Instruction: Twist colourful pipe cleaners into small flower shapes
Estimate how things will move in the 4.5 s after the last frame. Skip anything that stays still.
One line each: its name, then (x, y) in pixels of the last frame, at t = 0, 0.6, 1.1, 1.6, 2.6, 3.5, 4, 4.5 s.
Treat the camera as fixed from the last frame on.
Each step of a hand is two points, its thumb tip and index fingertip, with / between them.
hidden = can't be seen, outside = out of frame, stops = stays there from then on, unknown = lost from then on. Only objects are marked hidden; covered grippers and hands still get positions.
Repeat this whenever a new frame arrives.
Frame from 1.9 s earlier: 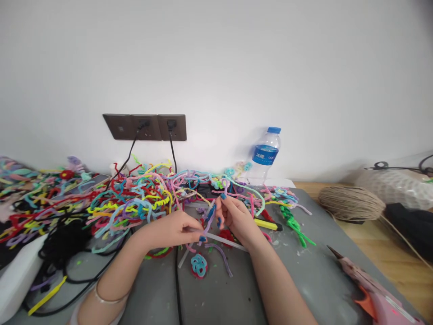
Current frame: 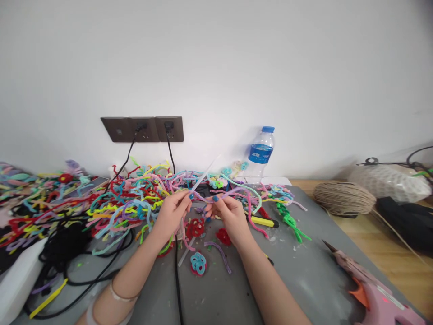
purple pipe cleaner: (208, 200) (211, 225) (209, 204) (210, 225) (209, 227) (206, 205) (207, 231) (205, 202)
long translucent glue stick: (204, 175) (236, 250) (205, 197) (244, 231) (237, 232) (214, 185) (226, 241) (212, 193)
left hand: (192, 194)/(194, 207) (200, 242)/(200, 252) (193, 204)/(197, 202) (204, 232)/(204, 233) (199, 235)/(205, 234) (194, 202)/(200, 195) (194, 236)/(205, 237) (193, 204)/(198, 201)
right hand: (214, 197)/(210, 204) (216, 212)/(215, 215) (206, 206)/(207, 206) (211, 213)/(216, 215) (212, 208)/(214, 210) (206, 208)/(208, 212) (209, 213)/(212, 215) (207, 203)/(212, 207)

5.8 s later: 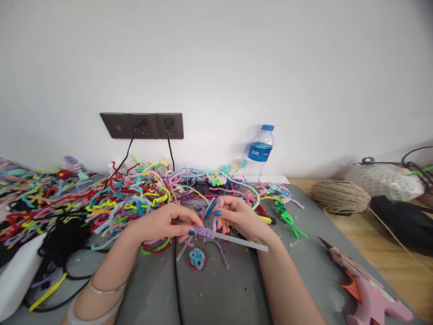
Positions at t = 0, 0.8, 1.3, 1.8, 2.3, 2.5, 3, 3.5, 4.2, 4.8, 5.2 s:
purple pipe cleaner: (208, 232) (205, 191) (205, 193) (207, 194) (210, 202) (208, 198) (199, 219) (190, 195) (203, 210) (202, 210) (207, 211)
long translucent glue stick: (230, 239) (219, 183) (219, 184) (222, 187) (228, 196) (223, 191) (219, 218) (202, 191) (224, 205) (225, 205) (224, 210)
left hand: (193, 231)/(200, 232) (193, 199)/(200, 192) (196, 201)/(201, 192) (197, 203)/(201, 200) (200, 207)/(205, 205) (197, 205)/(201, 203) (189, 222)/(191, 220) (182, 201)/(184, 199) (198, 214)/(200, 212) (197, 214)/(191, 212) (195, 216)/(190, 208)
right hand: (214, 210)/(216, 212) (209, 199)/(213, 204) (209, 197)/(208, 198) (208, 199)/(206, 199) (209, 203)/(208, 201) (214, 196)/(211, 195) (222, 203)/(220, 205) (214, 204)/(214, 205) (206, 209)/(205, 206) (203, 210)/(208, 212) (197, 216)/(197, 211)

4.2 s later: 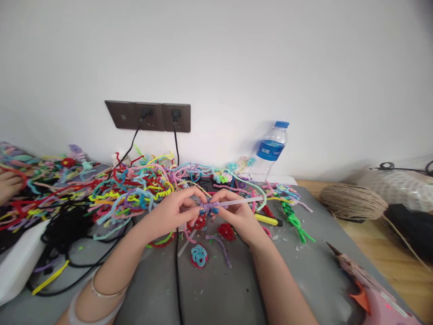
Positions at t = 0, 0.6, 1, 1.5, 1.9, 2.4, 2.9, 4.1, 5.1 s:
purple pipe cleaner: (208, 207) (207, 207) (212, 208) (216, 205) (241, 191) (239, 193) (216, 204) (209, 225) (210, 209)
long translucent glue stick: (231, 203) (232, 203) (230, 208) (234, 202) (208, 192) (206, 191) hidden (220, 195) hidden
left hand: (203, 211)/(205, 209) (201, 211)/(195, 208) (199, 212)/(194, 204) (203, 205)/(198, 208) (182, 189)/(184, 189) (184, 195)/(188, 195) (211, 214)/(218, 200) (206, 232)/(206, 225) (208, 218)/(212, 204)
right hand: (212, 206)/(210, 204) (208, 208)/(213, 209) (201, 213)/(201, 208) (203, 206)/(205, 206) (230, 190)/(230, 190) (228, 193)/(226, 191) (208, 208)/(206, 208) (206, 230)/(205, 232) (209, 210)/(212, 225)

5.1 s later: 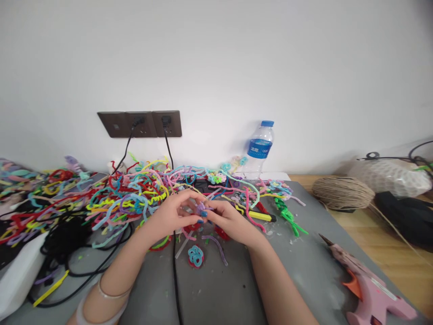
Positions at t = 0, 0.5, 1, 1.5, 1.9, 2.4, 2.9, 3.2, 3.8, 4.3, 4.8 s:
purple pipe cleaner: (202, 209) (204, 206) (207, 196) (212, 197) (211, 196) (208, 196) (208, 197) (203, 201) (201, 206) stops
left hand: (201, 219)/(205, 204) (200, 204)/(198, 202) (198, 199)/(195, 198) (198, 203)/(194, 202) (193, 201)/(191, 201) (192, 203)/(193, 201) (193, 204)/(195, 202) (194, 205)/(197, 203) (199, 206)/(201, 203) (200, 208)/(202, 205) (202, 206)/(200, 201)
right hand: (200, 210)/(205, 225) (200, 208)/(201, 208) (225, 191)/(219, 189) (230, 190)/(228, 192) (231, 186)/(230, 190) (228, 189)/(224, 188) (222, 190)/(223, 193) (212, 200)/(210, 203) (205, 205)/(203, 206) (208, 200)/(206, 203) (204, 204)/(204, 205)

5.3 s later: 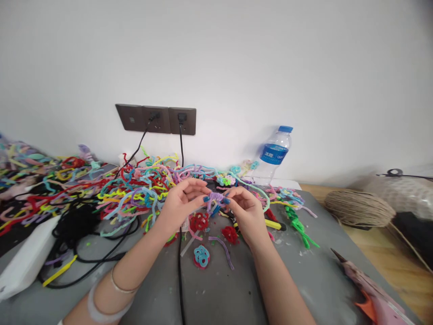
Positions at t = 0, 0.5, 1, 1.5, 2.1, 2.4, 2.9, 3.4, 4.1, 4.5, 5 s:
purple pipe cleaner: (215, 197) (215, 201) (216, 211) (219, 212) (220, 207) (217, 201) (212, 201) (213, 206) (215, 206) (210, 205) (209, 202)
left hand: (210, 196)/(206, 186) (212, 201)/(206, 198) (215, 212)/(203, 204) (199, 195)/(186, 192) (195, 194)/(190, 191) (203, 210)/(209, 205) (213, 208)/(216, 200) (216, 202)/(212, 203) (216, 206)/(213, 206) (206, 204)/(212, 207) (207, 203)/(211, 204)
right hand: (225, 197)/(227, 199) (220, 201)/(220, 201) (213, 213)/(216, 211) (218, 215)/(220, 212) (221, 206)/(219, 203) (223, 196)/(215, 193) (217, 200)/(218, 197) (216, 203)/(217, 201) (215, 201)/(215, 201) (214, 199)/(218, 207) (215, 199)/(217, 204)

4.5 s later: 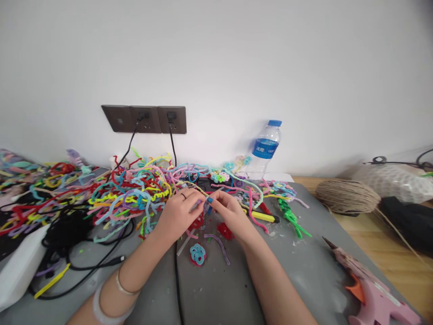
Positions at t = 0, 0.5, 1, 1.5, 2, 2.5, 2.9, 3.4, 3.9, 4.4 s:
purple pipe cleaner: (203, 203) (202, 201) (205, 198) (205, 196) (202, 196) (207, 195) (207, 197) stops
left hand: (200, 202)/(206, 205) (201, 202)/(204, 202) (204, 201)/(207, 199) (204, 200)/(204, 195) (203, 199)/(204, 194) (202, 200)/(205, 190) (205, 199)/(204, 196) (206, 200)/(204, 197) (204, 199)/(204, 195) (203, 203)/(208, 200)
right hand: (207, 197)/(212, 205) (208, 197)/(210, 202) (210, 194)/(212, 195) (214, 192)/(218, 191) (212, 197)/(206, 198) (215, 197)/(215, 193) (214, 199)/(214, 200) (211, 198)/(215, 195) (211, 197)/(211, 201) (213, 200)/(210, 202)

